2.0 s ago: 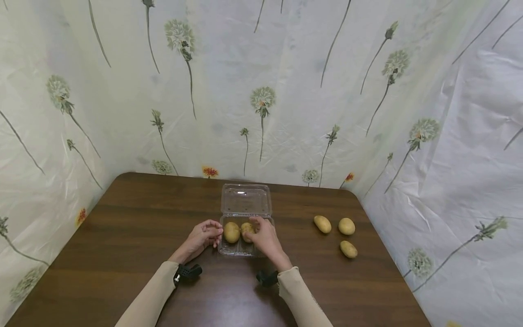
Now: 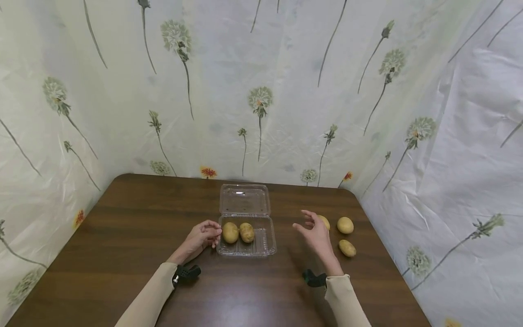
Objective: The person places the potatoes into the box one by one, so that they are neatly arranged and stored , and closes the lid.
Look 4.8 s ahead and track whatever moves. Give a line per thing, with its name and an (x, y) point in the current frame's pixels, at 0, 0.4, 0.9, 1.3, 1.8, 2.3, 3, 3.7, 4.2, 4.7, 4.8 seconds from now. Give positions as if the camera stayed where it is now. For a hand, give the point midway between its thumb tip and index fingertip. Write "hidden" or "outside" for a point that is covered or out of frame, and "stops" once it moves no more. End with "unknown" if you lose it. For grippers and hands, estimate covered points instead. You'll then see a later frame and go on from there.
right hand: (306, 215) (319, 215) (327, 215) stops

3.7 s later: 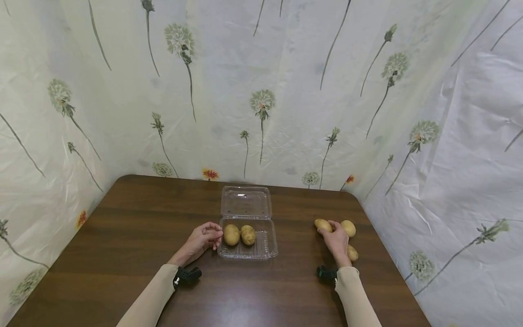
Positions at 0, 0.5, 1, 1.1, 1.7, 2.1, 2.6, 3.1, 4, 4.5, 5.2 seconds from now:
long yellow potato: (324, 226) (324, 225) (323, 223) (323, 223) (319, 220) (316, 218) (312, 217) (304, 217) (283, 217) (270, 219) (261, 224)
right hand: (332, 222) (332, 221) (331, 220) (331, 219) (327, 216) (323, 214) (320, 214) (312, 213) (292, 214) (279, 216) (270, 220)

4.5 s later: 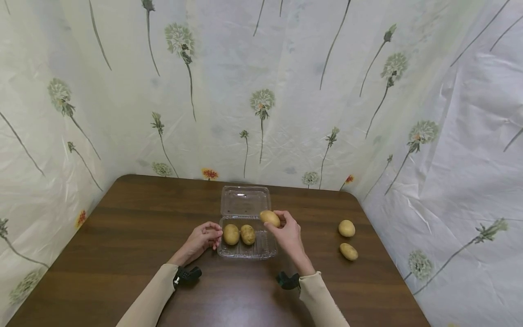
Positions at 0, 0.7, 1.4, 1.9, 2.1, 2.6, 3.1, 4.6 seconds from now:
long yellow potato: (270, 219) (261, 224) (260, 225) (257, 227) (257, 227) (257, 228) (257, 228) (259, 232)
right hand: (279, 216) (269, 220) (269, 222) (267, 224) (267, 224) (267, 225) (267, 226) (269, 230)

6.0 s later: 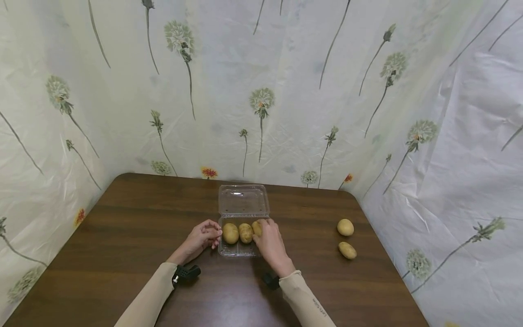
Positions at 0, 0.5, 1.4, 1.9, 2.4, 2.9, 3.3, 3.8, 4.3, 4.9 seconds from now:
right hand: (266, 227) (266, 223) (279, 215) (292, 217) (304, 220) (322, 223) (337, 224) (356, 228) (357, 234) (356, 240)

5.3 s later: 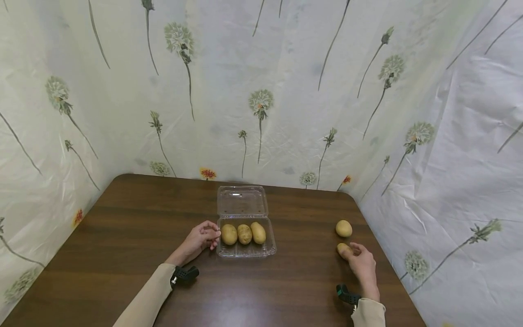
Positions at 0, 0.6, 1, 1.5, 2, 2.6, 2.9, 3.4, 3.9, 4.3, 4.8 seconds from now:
small oval yellow potato: (345, 251) (345, 250) (346, 249) (345, 246) (342, 242) (334, 236) (324, 233) (312, 228) (298, 223) (289, 223) (272, 226)
right hand: (353, 244) (352, 246) (354, 244) (352, 241) (350, 237) (342, 232) (332, 227) (319, 223) (306, 219) (296, 219) (280, 222)

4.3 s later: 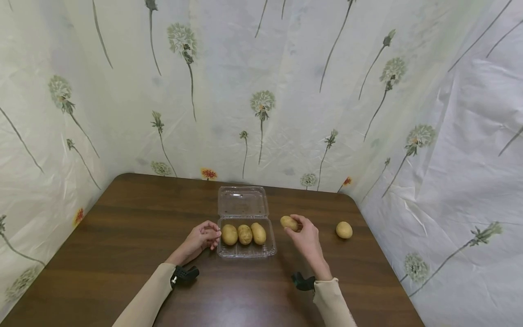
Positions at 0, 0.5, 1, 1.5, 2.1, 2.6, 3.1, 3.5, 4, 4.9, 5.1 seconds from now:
small oval yellow potato: (289, 223) (272, 227) (259, 232) (248, 238) (241, 243) (236, 245) (233, 248) stops
right hand: (297, 220) (281, 223) (267, 228) (257, 234) (249, 238) (246, 241) stops

